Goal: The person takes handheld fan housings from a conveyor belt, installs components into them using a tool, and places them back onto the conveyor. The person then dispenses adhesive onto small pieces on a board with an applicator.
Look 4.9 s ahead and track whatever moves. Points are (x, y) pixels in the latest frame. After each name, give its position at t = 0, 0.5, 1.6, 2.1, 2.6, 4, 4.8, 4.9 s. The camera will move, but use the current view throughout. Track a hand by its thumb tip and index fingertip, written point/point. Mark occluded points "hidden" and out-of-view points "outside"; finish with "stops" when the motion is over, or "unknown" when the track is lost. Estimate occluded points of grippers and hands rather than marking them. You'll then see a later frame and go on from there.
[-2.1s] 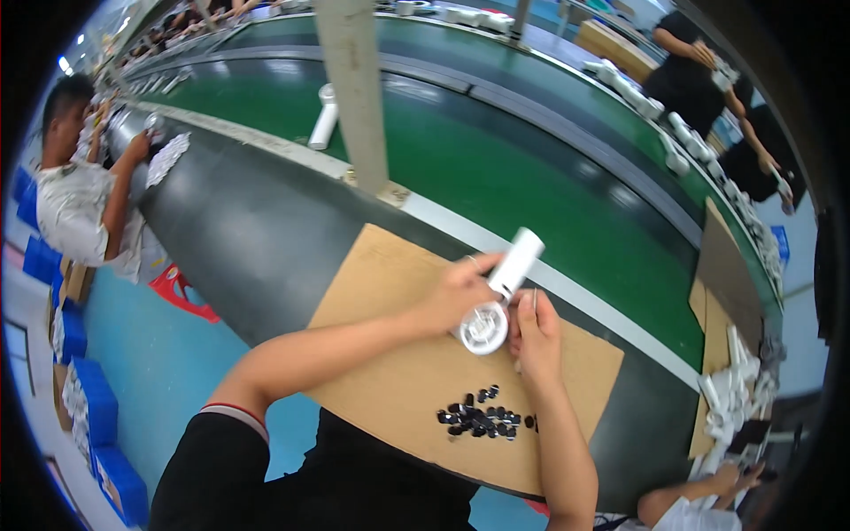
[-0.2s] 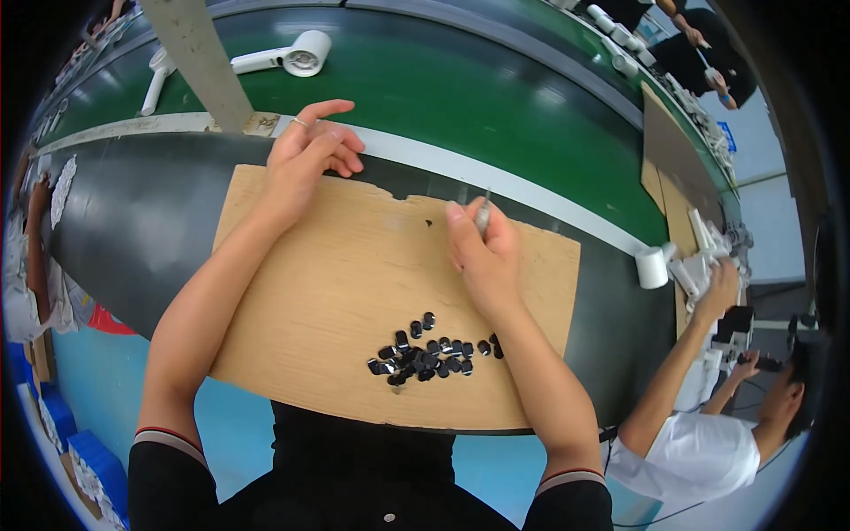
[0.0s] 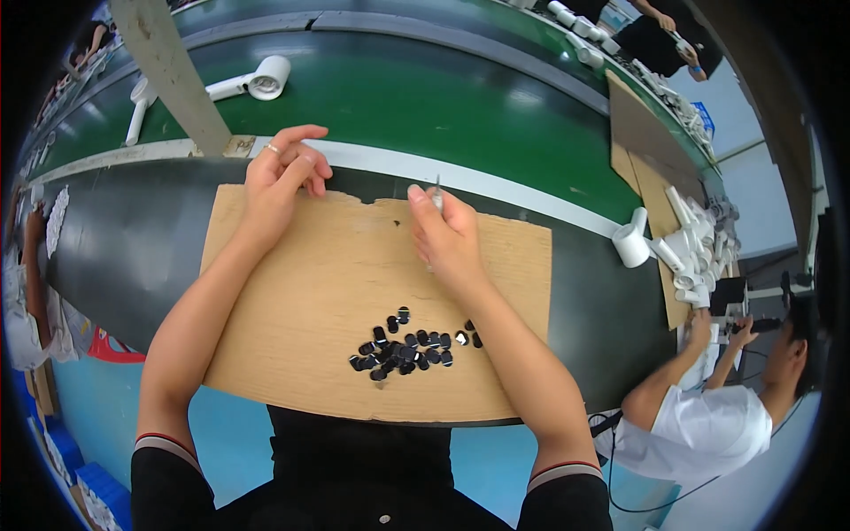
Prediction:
white handheld fan housing: (632, 240) (632, 240) (377, 182) (386, 204) (408, 223) (386, 231) (374, 223) (375, 223)
small needle-tip adhesive applicator: (437, 198) (596, 175) hidden (461, 219) (428, 242) (405, 247) stops
small black oval button cap: hidden hidden hidden (420, 203) (384, 224) (390, 243) (380, 233) (380, 234)
left hand: (311, 154)/(326, 136) (353, 172)/(371, 164) (338, 154)/(379, 172) (358, 197)/(385, 181) (369, 206)/(401, 193) (375, 239)/(419, 199) (366, 230)/(401, 189) (367, 232)/(403, 190)
right hand: (414, 193)/(424, 223) (562, 166)/(569, 173) (447, 336)/(412, 318) (431, 219)/(424, 204) (399, 234)/(393, 219) (394, 255)/(416, 255) (406, 253)/(416, 248) (408, 257)/(416, 252)

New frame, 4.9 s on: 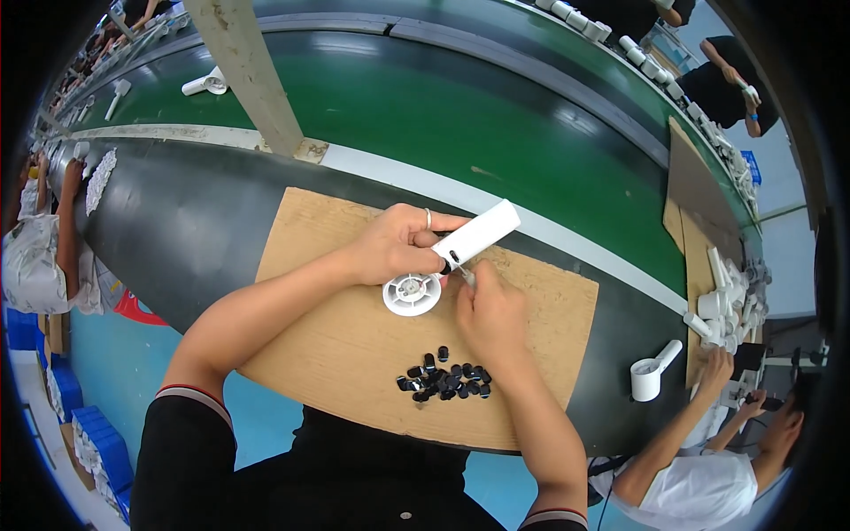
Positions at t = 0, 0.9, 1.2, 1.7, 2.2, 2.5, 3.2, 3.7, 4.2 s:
white handheld fan housing: (445, 259) (442, 268) (445, 267) (448, 256) (305, 87) stops
white handheld fan housing: (651, 373) (651, 373) (651, 373) (651, 373) (651, 356) (440, 242) (433, 248) (430, 252) (419, 251)
small needle-tip adhesive applicator: (467, 276) (458, 287) (493, 278) (471, 256) (503, 306) (520, 334) (525, 269) (481, 273) (499, 276)
small black oval button cap: hidden hidden hidden hidden hidden hidden (487, 261) (446, 251) (445, 254)
left hand: (435, 263)/(473, 225) (433, 276)/(478, 242) (439, 269)/(475, 234) (434, 253)/(463, 218) (384, 135)/(422, 134) (455, 217)/(483, 221) (435, 231)/(464, 200) (434, 240)/(463, 201) (433, 249)/(463, 203)
right hand: (465, 289)/(474, 286) (456, 296)/(466, 290) (456, 279)/(458, 265) (446, 257)/(455, 248) (633, 367)/(664, 345) (481, 337)/(511, 303) (488, 276)/(488, 261) (459, 262)/(459, 250) (459, 276)/(460, 270)

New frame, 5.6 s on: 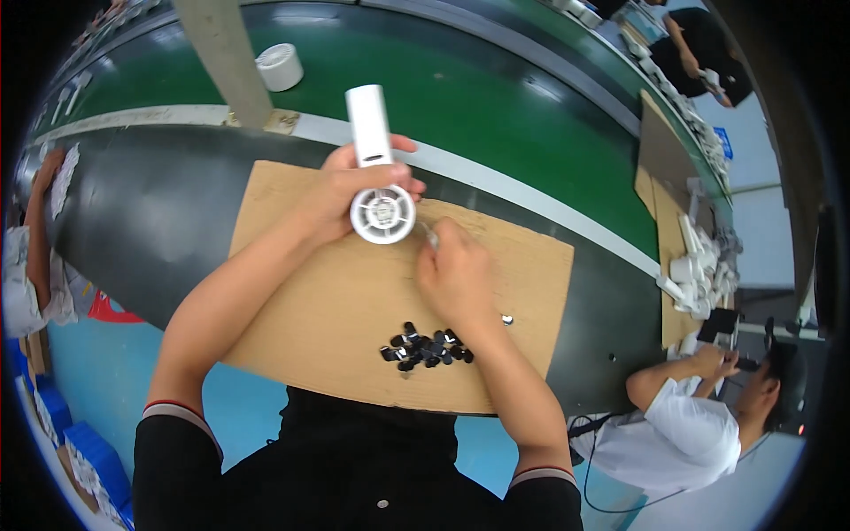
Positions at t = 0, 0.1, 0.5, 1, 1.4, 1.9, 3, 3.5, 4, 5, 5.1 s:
white handheld fan housing: (377, 175) (388, 179) (385, 163) (178, 75) stops
white handheld fan housing: hidden hidden hidden hidden hidden hidden hidden hidden (646, 171) (597, 139) (550, 123)
small needle-tip adhesive applicator: (430, 236) (432, 237) (426, 241) (408, 234) (406, 233) (401, 236) (402, 236) (404, 236) (404, 240) hidden hidden
left hand: (406, 173)/(412, 149) (403, 171)/(408, 160) (376, 136)/(394, 140) (331, 104)/(375, 102) (361, 133)/(391, 129) (402, 170)/(414, 169) (407, 192)/(420, 184) (408, 192)/(423, 184) (409, 194)/(424, 187) (434, 196)/(435, 190) (430, 178)/(440, 177)
right hand: (430, 250)/(440, 241) (430, 249)/(440, 240) (427, 248)/(437, 245) (420, 245)/(428, 236) (415, 248)/(422, 238) (413, 249)/(420, 239) (411, 253)/(421, 240) (412, 252)/(422, 239) (412, 253)/(422, 241) (606, 181)/(616, 172) (584, 172)/(595, 157)

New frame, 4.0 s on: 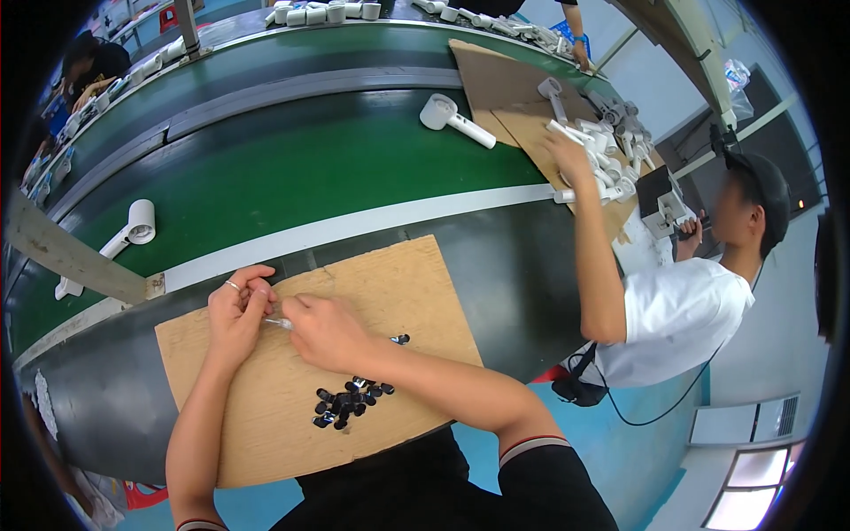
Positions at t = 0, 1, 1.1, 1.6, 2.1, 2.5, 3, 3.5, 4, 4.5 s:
white handheld fan housing: (452, 118) (414, 117) (358, 137) (250, 277) (263, 275) (279, 282) (280, 286) (284, 288) (280, 294) (283, 301)
small needle-tip adhesive applicator: (282, 323) hidden hidden (422, 326) (379, 291) (316, 276) (312, 287) (313, 290) (322, 282) (309, 302)
small black oval button cap: hidden hidden hidden (397, 342) (338, 299) (281, 285) (273, 291) (276, 295) (280, 300) hidden
left hand: (261, 286)/(270, 272) (275, 278)/(277, 271) (261, 267)/(274, 257) (220, 249)/(262, 243) (250, 284)/(258, 239) (263, 288)/(269, 238) (259, 289)/(266, 236) (261, 291)/(274, 243) (265, 304)/(271, 241) (269, 316)/(285, 249)
right hand: (296, 329)/(295, 315) (443, 147)/(448, 132) (408, 158)/(410, 138) (406, 335)/(396, 323) (347, 305)/(345, 302) (288, 292)/(292, 284) (288, 293)/(283, 286) (290, 293)/(282, 287) (300, 292)/(314, 296) (310, 312)/(308, 300)

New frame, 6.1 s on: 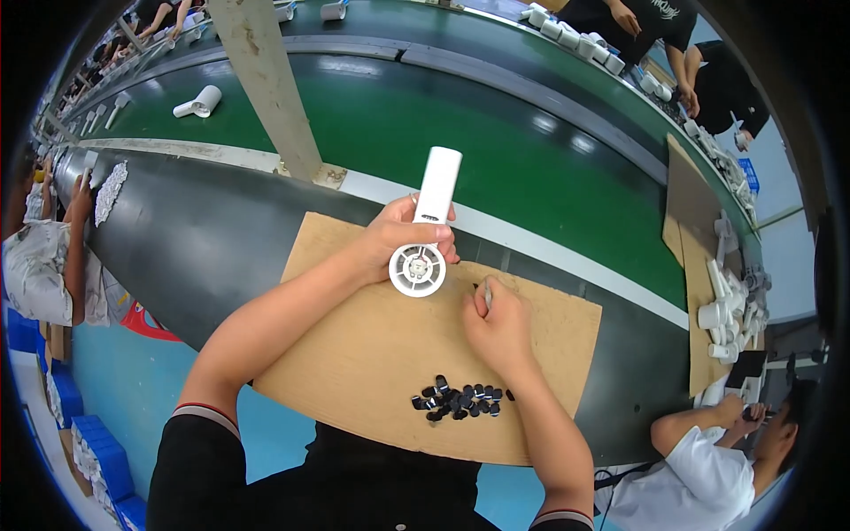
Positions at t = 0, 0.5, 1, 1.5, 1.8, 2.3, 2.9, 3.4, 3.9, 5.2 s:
white handheld fan housing: (428, 230) (421, 226) (412, 121) stops
white handheld fan housing: hidden hidden (666, 294) (666, 294) (661, 283) (447, 240) (465, 276) (470, 278) (465, 276) (462, 290)
small needle-tip adhesive applicator: (487, 295) (484, 298) (477, 298) (480, 328) (481, 347) (483, 380) (531, 301) (515, 307) (502, 312) (475, 303)
small black oval button cap: hidden hidden hidden hidden hidden hidden (488, 293) (474, 282) hidden hidden
left hand: (447, 232)/(451, 218) (442, 216)/(444, 217) (382, 147)/(419, 157) (440, 207)/(475, 225) (463, 212)/(490, 228) (452, 206)/(484, 227) (475, 253)/(489, 249) (462, 259)/(494, 249) (457, 280)/(487, 228) (452, 293)/(502, 257)
right hand: (472, 301)/(484, 308) (464, 299)/(482, 310) (465, 300)/(476, 306) (663, 269)/(679, 280) (653, 287)/(676, 281) (457, 379)/(468, 366) (488, 303)/(495, 298) (483, 291)/(486, 281) (478, 296)/(479, 288) (462, 308)/(479, 303)

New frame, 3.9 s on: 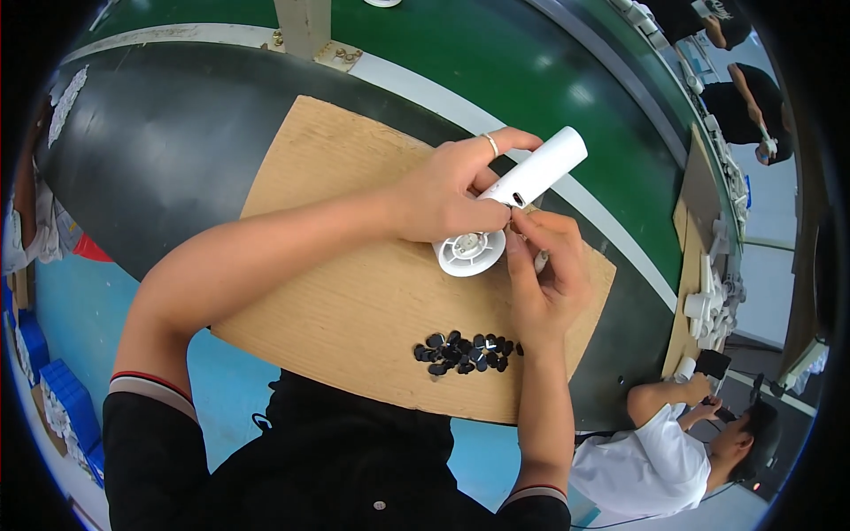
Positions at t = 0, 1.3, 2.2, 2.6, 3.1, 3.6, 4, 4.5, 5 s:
white handheld fan housing: (502, 207) (494, 224) (455, 147) (461, 60) outside stops
small needle-tip adhesive applicator: (541, 260) (495, 239) (484, 229) (486, 233) (491, 239) (452, 216) (459, 217) (496, 243) (457, 220)
left hand: (492, 210)/(533, 156) (484, 225)/(543, 193) (486, 136)/(486, 146) (426, 30)/(448, 50) (454, 81)/(459, 59) (448, 93)/(466, 79) (464, 105)/(479, 104) (481, 128)/(495, 128) (452, 123)/(469, 116)
right hand: (512, 234)/(519, 225) (478, 242)/(499, 240) (477, 240)/(492, 241) (478, 239)/(492, 242) (479, 239)/(491, 246) (461, 239)/(474, 229) (470, 241)/(479, 235) (482, 241)/(493, 244) (460, 236)/(470, 226)

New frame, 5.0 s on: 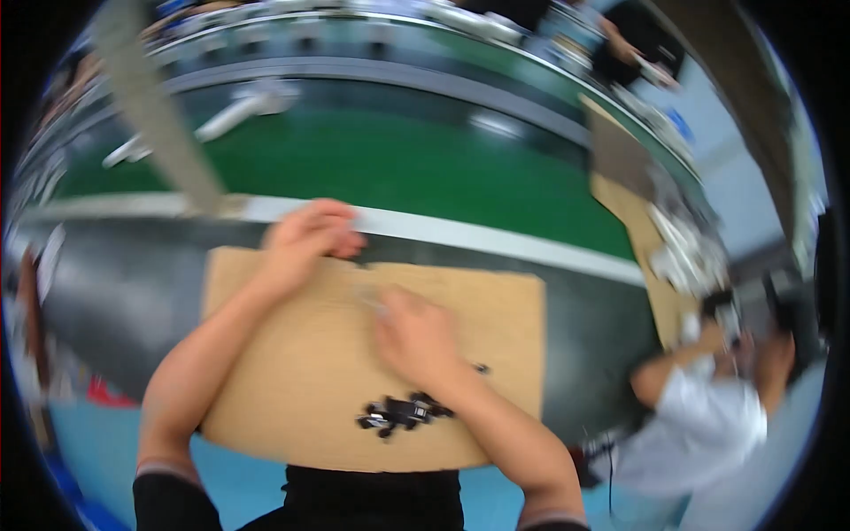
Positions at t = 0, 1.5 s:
left hand: (340, 229)/(354, 217) (381, 272)/(393, 266)
right hand: (385, 319)/(390, 308) (477, 279)/(485, 279)

